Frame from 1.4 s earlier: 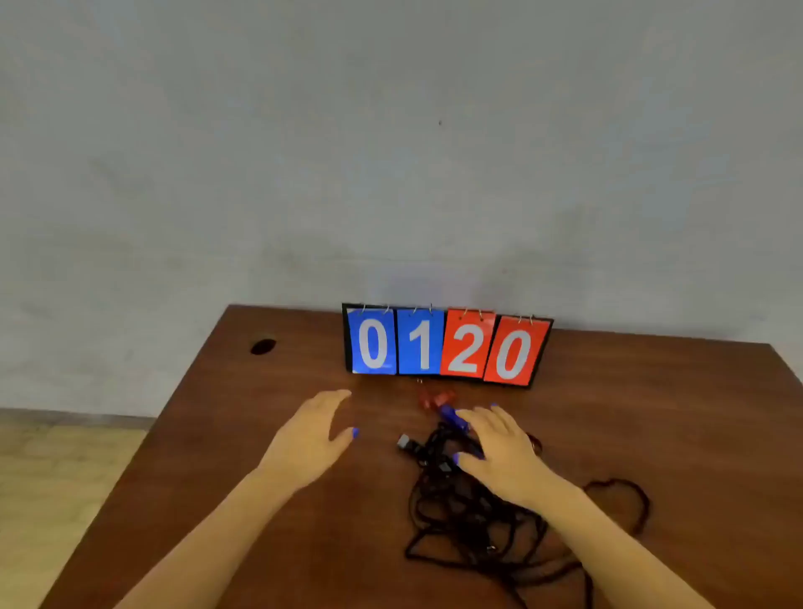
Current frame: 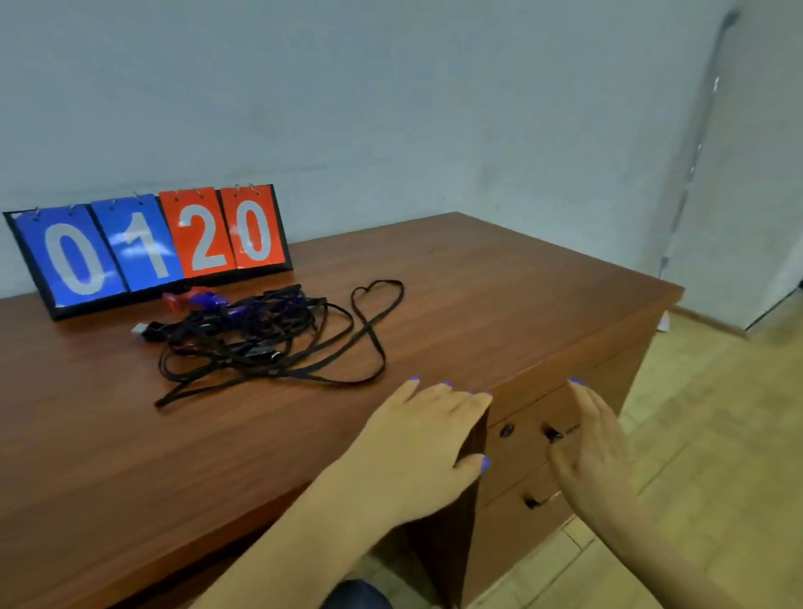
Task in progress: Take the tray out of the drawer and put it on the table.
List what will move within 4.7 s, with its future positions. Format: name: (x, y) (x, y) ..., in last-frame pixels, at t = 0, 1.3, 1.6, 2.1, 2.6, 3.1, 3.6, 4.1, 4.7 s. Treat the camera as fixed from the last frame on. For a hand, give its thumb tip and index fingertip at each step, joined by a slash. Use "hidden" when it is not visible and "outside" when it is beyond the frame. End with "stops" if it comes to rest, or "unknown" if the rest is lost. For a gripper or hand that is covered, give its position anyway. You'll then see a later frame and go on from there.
wooden desk drawer: (558, 421) (616, 492) (622, 513) (628, 522) (656, 563) (690, 577) stops
black plastic tray: hidden (602, 458) (602, 458) (597, 463) (617, 489) (640, 507) (644, 507) (697, 485) outside
left hand: (488, 443)/(493, 371) (468, 415)/(467, 360) (460, 418)/(458, 366) (457, 419)/(456, 369) (456, 423)/(459, 369) (469, 430)/(457, 371) (501, 441)/(504, 431) (566, 499)/(579, 474) (684, 568)/(654, 518)
right hand: (556, 437)/(567, 383) (727, 601)/(701, 540) outside/(769, 588) (567, 463)/(564, 451) (628, 524)/(631, 494) (705, 498)/(726, 477) (737, 503)/(757, 519) (767, 400)/(800, 428) outside

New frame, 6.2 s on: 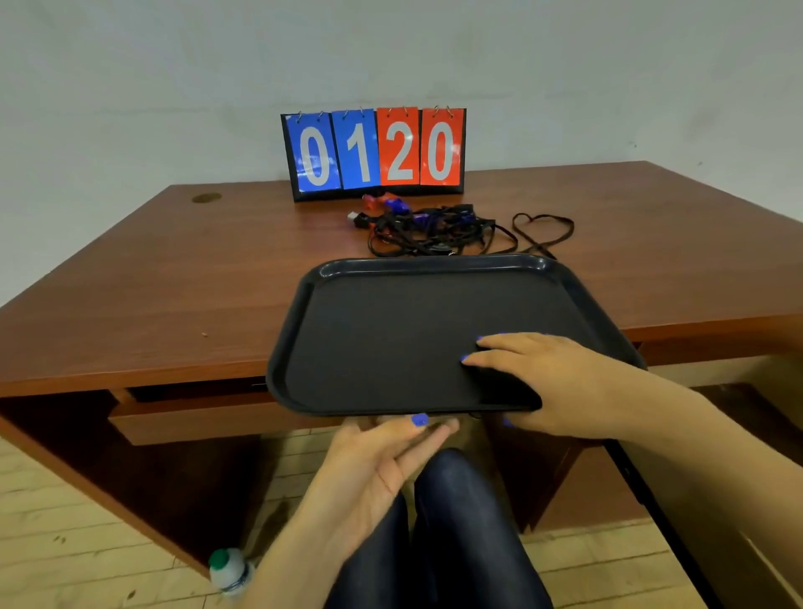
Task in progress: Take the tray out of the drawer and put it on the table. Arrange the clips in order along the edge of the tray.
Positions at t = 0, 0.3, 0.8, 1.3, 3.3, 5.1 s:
wooden desk drawer: (715, 490) (715, 490) (715, 490) (715, 490) (732, 416) (631, 269)
black plastic tray: (445, 333) (445, 327) (445, 313) (430, 274) (419, 266) (419, 266)
tangle of black lanyards: (433, 231) (433, 231) (433, 231) (428, 212) stops
left hand: (434, 424)/(426, 390) (407, 405)/(390, 428) (413, 383)/(382, 351) (410, 310)/(382, 304) (580, 384)/(578, 325) (388, 168)/(402, 167)
right hand: (496, 429)/(453, 352) (493, 429)/(455, 353) (477, 338)/(452, 316) (445, 286)/(437, 276) (780, 409)/outside (442, 238)/(424, 244)

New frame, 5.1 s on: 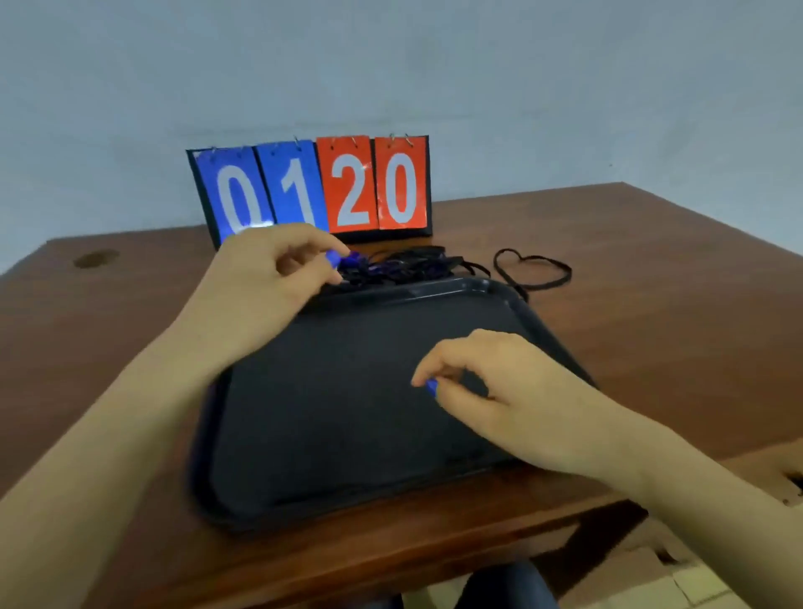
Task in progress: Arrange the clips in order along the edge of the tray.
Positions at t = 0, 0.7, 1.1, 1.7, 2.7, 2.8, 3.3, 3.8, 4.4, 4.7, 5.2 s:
black whistle with gray tip: (306, 287) (306, 287) (306, 287) (307, 285) hidden hidden (271, 326) (267, 330) (265, 343) (263, 333) (264, 336)
blue whistle: (350, 261) (350, 261) (350, 261) (354, 260) (374, 231) (375, 233) (355, 226) (292, 310) (287, 328) (285, 330) (291, 332)
left hand: (335, 258)/(356, 257) (310, 311)/(311, 281) (284, 284)/(292, 277) (321, 289)/(322, 288) (229, 240)/(227, 224) (228, 267)/(236, 246) (264, 309)/(262, 304) (259, 312)/(262, 309) (257, 313)/(260, 321) (252, 305)/(258, 304) (272, 320)/(265, 288)
right hand: (426, 377)/(400, 383) (340, 253)/(342, 239) (351, 264)/(364, 245) (362, 256)/(367, 256) (377, 236)/(382, 236) (377, 236)/(382, 237) (357, 232)/(364, 225) (297, 309)/(301, 308) (280, 337)/(309, 333) (286, 325)/(306, 330) (294, 332)/(271, 310)

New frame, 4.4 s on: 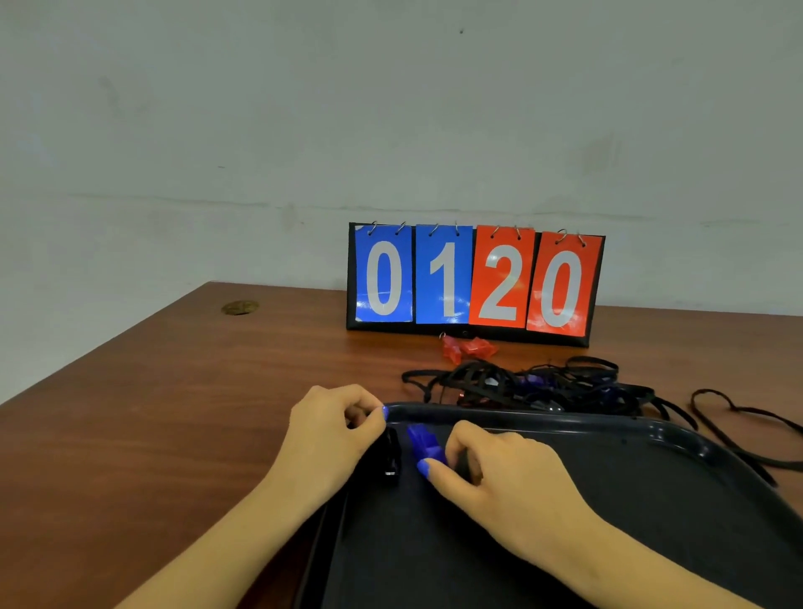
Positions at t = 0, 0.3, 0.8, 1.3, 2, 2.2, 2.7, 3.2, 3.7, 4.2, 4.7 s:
black whistle with gray tip: (389, 453) (394, 446) (390, 444) (388, 438) (391, 438) (391, 438) (391, 438) stops
blue whistle: (425, 447) (424, 451) (428, 452) (413, 447) (431, 431) (423, 450) (420, 441) (418, 437) stops
left hand: (385, 410)/(388, 422) (386, 403)/(395, 405) (403, 426)/(398, 380) (397, 434)/(403, 387) (404, 433)/(402, 404) (401, 429)/(396, 387) (400, 440)/(408, 396) (397, 437)/(408, 397) (390, 418)/(396, 370) (471, 410)/(477, 405) (519, 364)/(517, 369)
right hand: (417, 459)/(449, 459) (427, 445)/(448, 456) (432, 453)/(408, 416) (441, 440)/(419, 391) (450, 442)/(425, 404) (443, 442)/(428, 432) (411, 469)/(400, 413) (410, 466)/(400, 407) (427, 464)/(404, 408) (518, 360)/(503, 373) (573, 385)/(541, 361)

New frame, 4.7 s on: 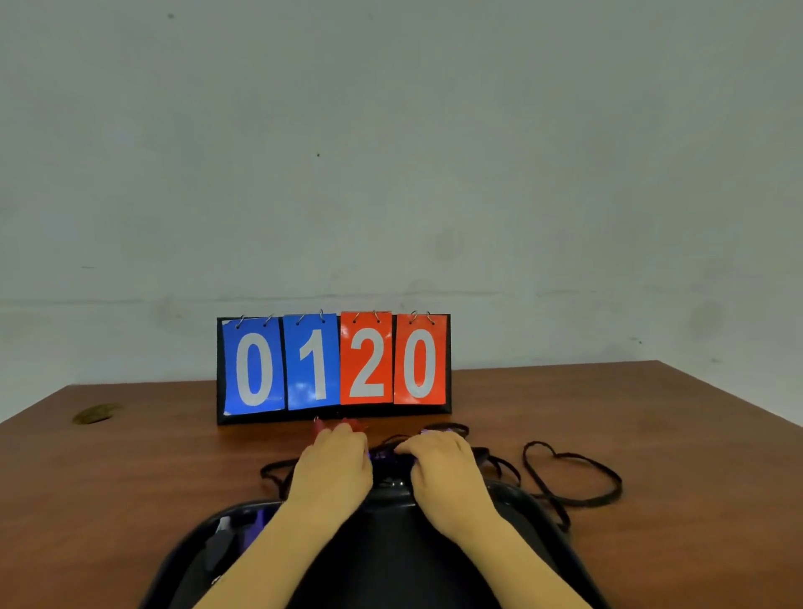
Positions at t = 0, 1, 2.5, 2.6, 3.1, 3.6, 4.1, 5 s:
black whistle with gray tip: hidden (351, 439) (260, 578) (253, 590) outside (278, 581) (288, 553) (284, 544)
blue whistle: (386, 458) (413, 451) (344, 517) (332, 544) (322, 536) (327, 541) (329, 547) (326, 537)
left hand: (369, 443)/(371, 447) (356, 430)/(353, 406) outside/(287, 569) outside/(280, 584) outside/(305, 588) outside/(290, 591) outside/(285, 586) outside/(280, 565)
right hand: (416, 456)/(393, 436) (394, 456)/(405, 432) (323, 489)/(321, 494) (309, 514)/(308, 520) (298, 526)/(300, 519) (314, 498)/(322, 506) (320, 524)/(312, 499) (319, 521)/(325, 526)

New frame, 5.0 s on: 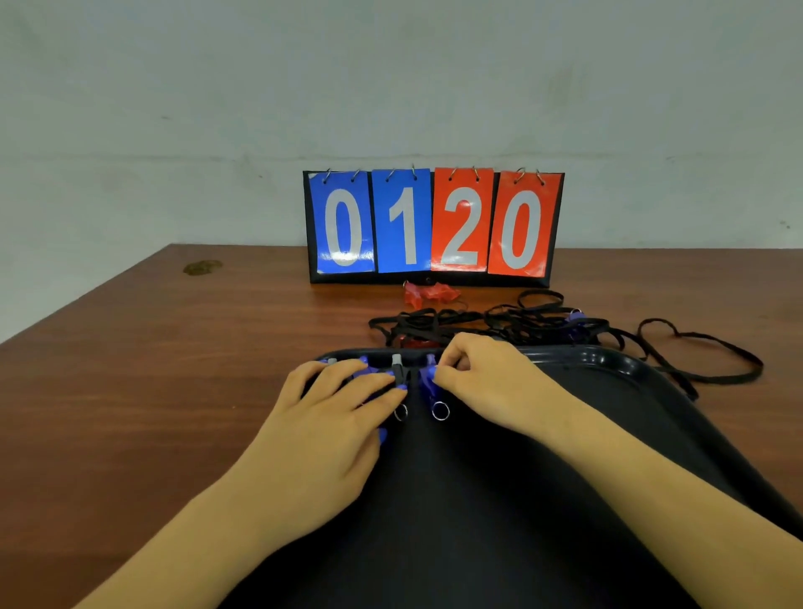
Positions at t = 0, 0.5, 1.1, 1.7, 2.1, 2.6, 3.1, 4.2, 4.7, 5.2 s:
red whistle: (417, 344) (417, 344) (417, 344) (417, 344) (435, 335) (437, 323) (432, 294) (427, 295) (480, 369) (474, 387)
black whistle with gray tip: hidden hidden hidden hidden hidden hidden (521, 315) (510, 318) (512, 357) (511, 361)
tangle of black lanyards: (496, 326) (496, 326) (496, 326) (496, 326) (496, 326) (481, 316) (484, 313) (507, 316) stops
left hand: (372, 436)/(396, 398) (377, 439)/(400, 394) (462, 337)/(446, 353) (431, 316)/(424, 277) (433, 321)/(440, 300) (443, 307)/(442, 281) (424, 271)/(421, 260) (428, 262)/(418, 238) (496, 345)/(483, 296) (494, 361)/(495, 323)
right hand: (431, 366)/(435, 372) (432, 350)/(436, 365) (506, 326)/(483, 320) (482, 329)/(487, 313) (476, 328)/(462, 312) (484, 302)/(473, 291) (516, 280)/(514, 292) (517, 297)/(508, 313) (504, 336)/(506, 358) (491, 359)/(501, 354)

